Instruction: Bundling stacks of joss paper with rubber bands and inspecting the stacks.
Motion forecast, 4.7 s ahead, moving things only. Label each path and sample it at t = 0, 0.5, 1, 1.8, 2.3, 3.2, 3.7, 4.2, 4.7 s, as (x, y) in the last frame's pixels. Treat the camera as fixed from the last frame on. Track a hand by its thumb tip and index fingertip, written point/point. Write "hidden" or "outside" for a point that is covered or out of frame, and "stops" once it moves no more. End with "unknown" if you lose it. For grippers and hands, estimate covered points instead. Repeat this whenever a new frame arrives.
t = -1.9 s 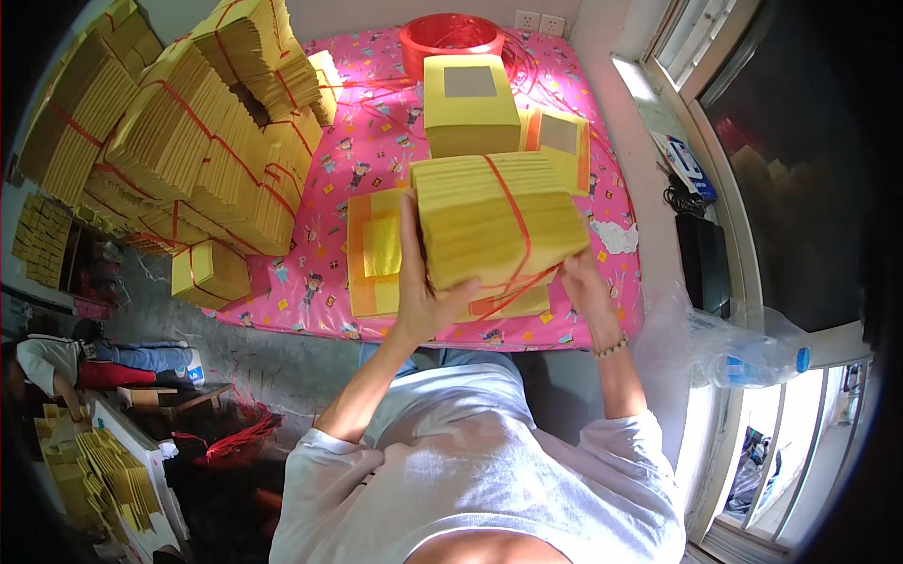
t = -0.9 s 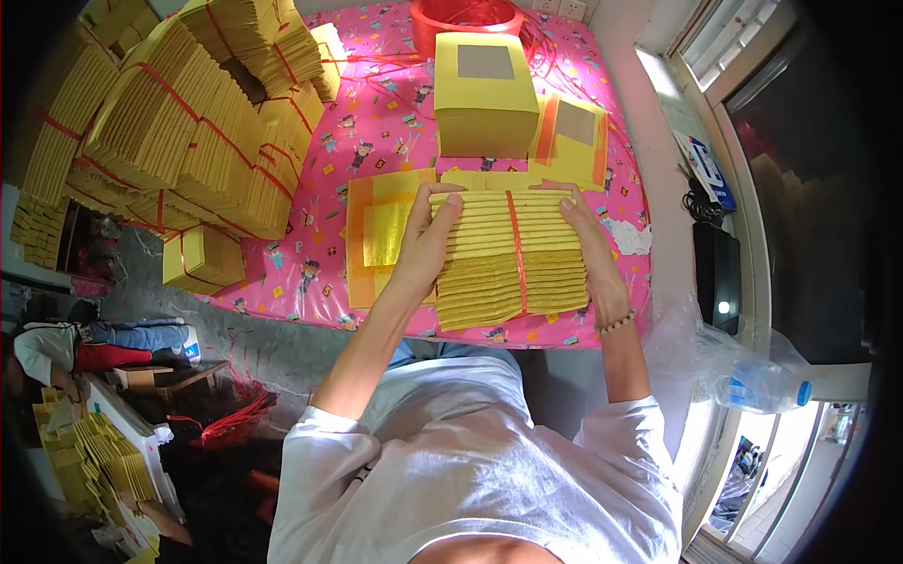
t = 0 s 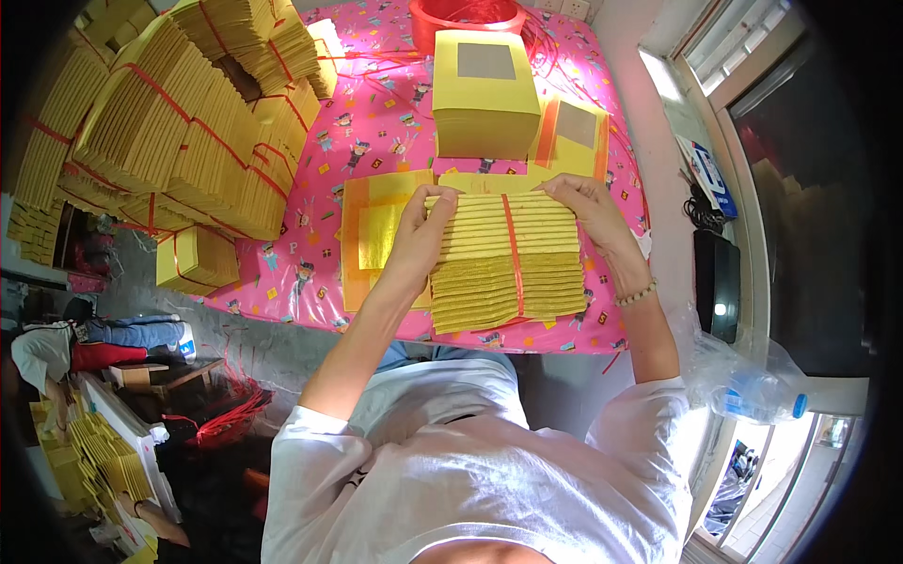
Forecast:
left hand: (450, 192)/(458, 197) (440, 185)/(456, 182) (449, 193)/(447, 176) (456, 197)/(438, 156) unknown
right hand: (549, 185)/(534, 195) (517, 168)/(513, 168) (474, 192)/(481, 196) (534, 178)/(534, 187) (542, 190)/(534, 193) (550, 187)/(551, 191) (557, 188)/(556, 192) (558, 186)/(554, 197) (529, 185)/(527, 188)

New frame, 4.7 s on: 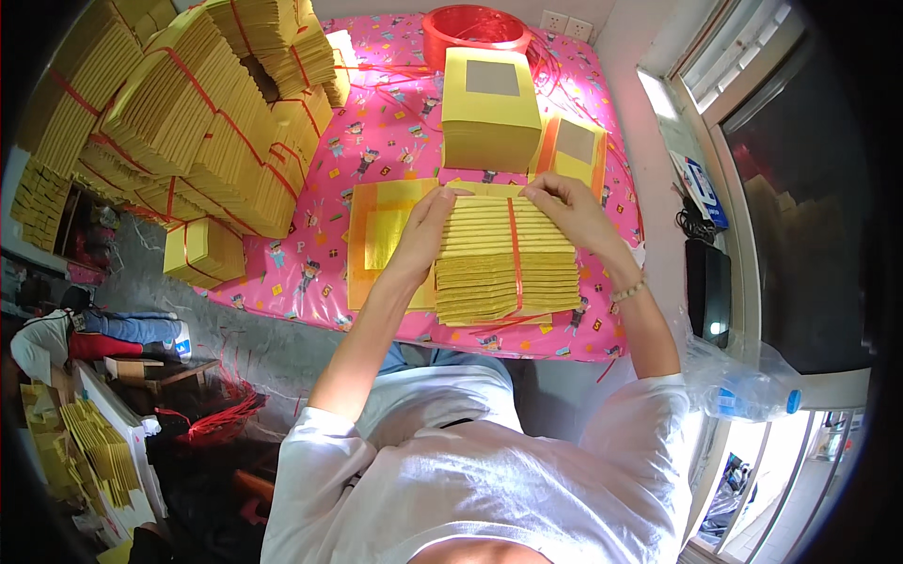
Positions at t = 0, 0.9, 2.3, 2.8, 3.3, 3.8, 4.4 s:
left hand: (448, 189)/(469, 199) (438, 206)/(438, 205) (442, 208)/(441, 207) (441, 206)/(442, 205) (412, 191)/(442, 173) (427, 191)/(458, 183) (417, 211)/(452, 201)
right hand: (530, 194)/(528, 197) (476, 193)/(485, 196) (482, 192)/(490, 192) (480, 191)/(486, 191) (575, 188)/(541, 176) (573, 192)/(539, 177) (599, 248)/(584, 217)

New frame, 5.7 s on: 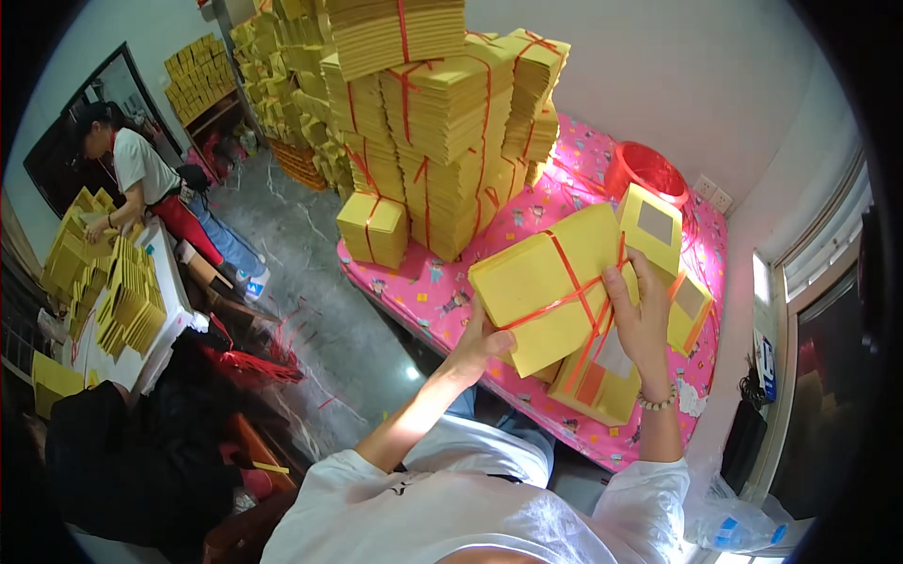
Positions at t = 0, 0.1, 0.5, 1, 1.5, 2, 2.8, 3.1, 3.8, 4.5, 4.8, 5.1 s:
yellow joss paper bundle tied with red string: (553, 289) (545, 276) (595, 69) outside (492, 8) (493, 17) hidden hidden hidden hidden hidden hidden
left hand: (510, 337)/(498, 282) (500, 325)/(494, 274) (531, 77)/(549, 84) outside outside/(478, 28) outside/(490, 34) (554, 0)/(567, 13) (592, 355)/(604, 334) (569, 402)/(578, 387) (575, 394)/(576, 388) stops
right hand: (610, 268)/(622, 250) (607, 257)/(618, 232) (659, 287)/(674, 258) (662, 403)/(671, 392) (635, 419)/(648, 408) (628, 419)/(641, 405) (638, 409)/(647, 396) (606, 420)/(621, 400) (611, 414)/(618, 401) (616, 406)/(617, 400) stops

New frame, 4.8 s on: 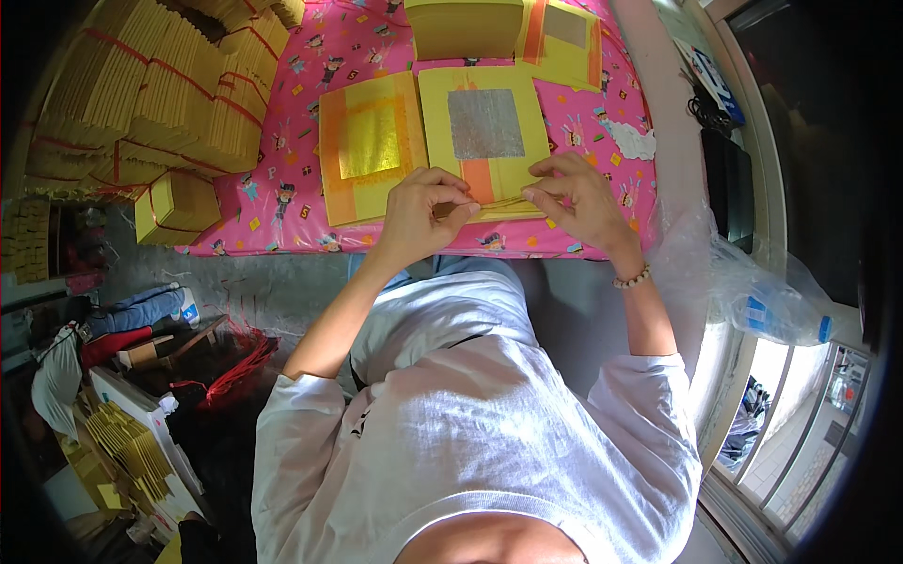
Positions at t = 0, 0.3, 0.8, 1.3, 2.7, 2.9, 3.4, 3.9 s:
thin sheaf of yellow joss paper: (484, 137) (482, 136) (481, 110) (467, 118) (513, 148) (508, 158) (496, 130) (504, 128)
left hand: (472, 211)/(470, 203) (476, 213)/(473, 198) (456, 175)/(477, 150) (394, 143)/(387, 126) (472, 147)/(475, 112) (485, 155)/(489, 127) (470, 133)/(443, 107) (476, 133)/(473, 114)
right hand: (534, 197)/(535, 190) (532, 194)/(540, 186) (571, 121)/(566, 87) (593, 90)/(552, 86) (544, 77)/(491, 80) (498, 113)/(473, 96) (537, 131)/(534, 93) (510, 154)/(532, 110)

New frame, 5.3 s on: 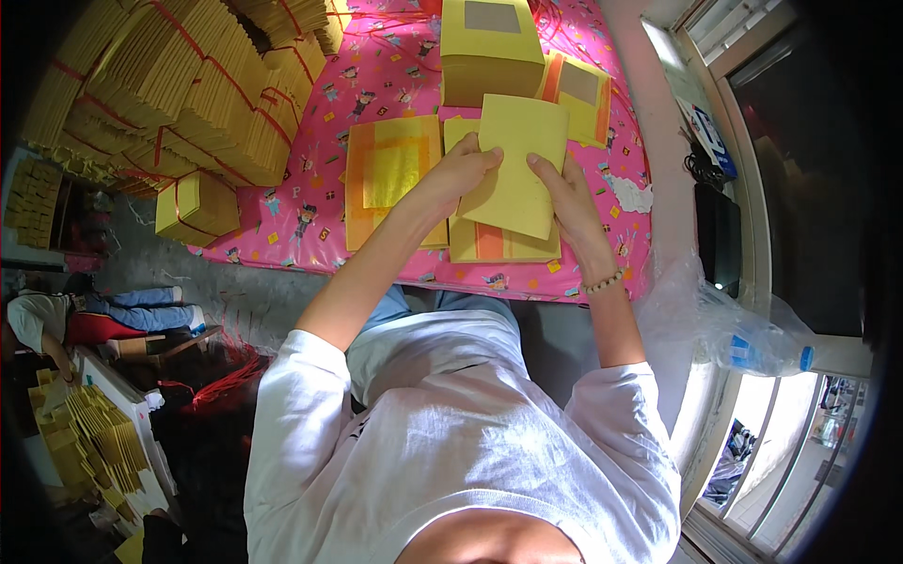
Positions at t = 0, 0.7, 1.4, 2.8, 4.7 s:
thin sheaf of yellow joss paper: (516, 165) (524, 168) (512, 194) (492, 191) (601, 216)
left hand: (504, 148)/(507, 151) (498, 166)/(494, 153) (485, 181)/(486, 162) (473, 184)/(475, 165) (474, 263)/(480, 235)
right hand: (532, 156)/(527, 141) (541, 164)/(532, 152) (555, 156)/(545, 149) (516, 233)/(506, 233) (560, 242)/(571, 218)

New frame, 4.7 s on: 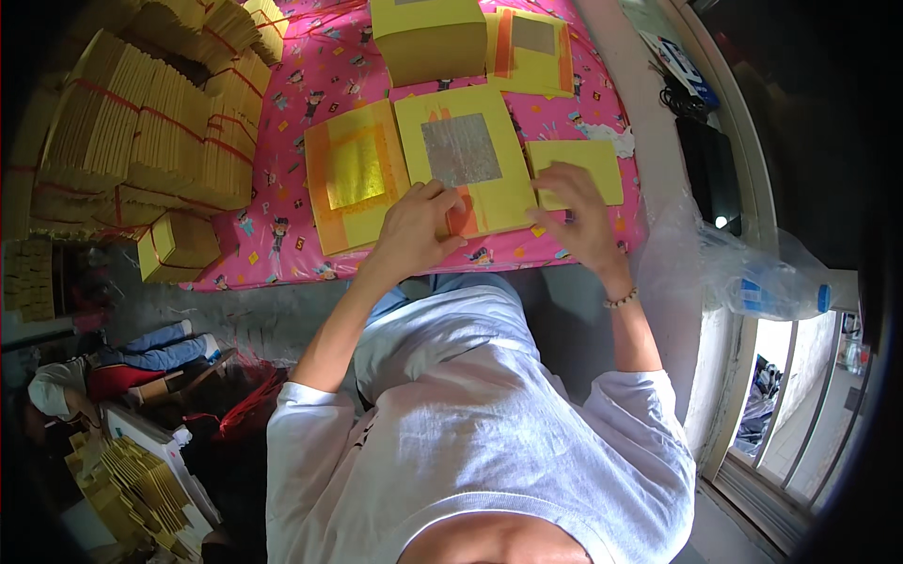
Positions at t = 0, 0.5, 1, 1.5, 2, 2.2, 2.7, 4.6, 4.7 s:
right hand: (540, 206)/(547, 178) (516, 224)/(515, 212) (514, 219)/(514, 211) (515, 221)/(516, 212) (515, 226)/(517, 212) (515, 225)/(516, 213) (516, 225)/(516, 213) (537, 221)/(537, 200) (537, 220)/(537, 201)

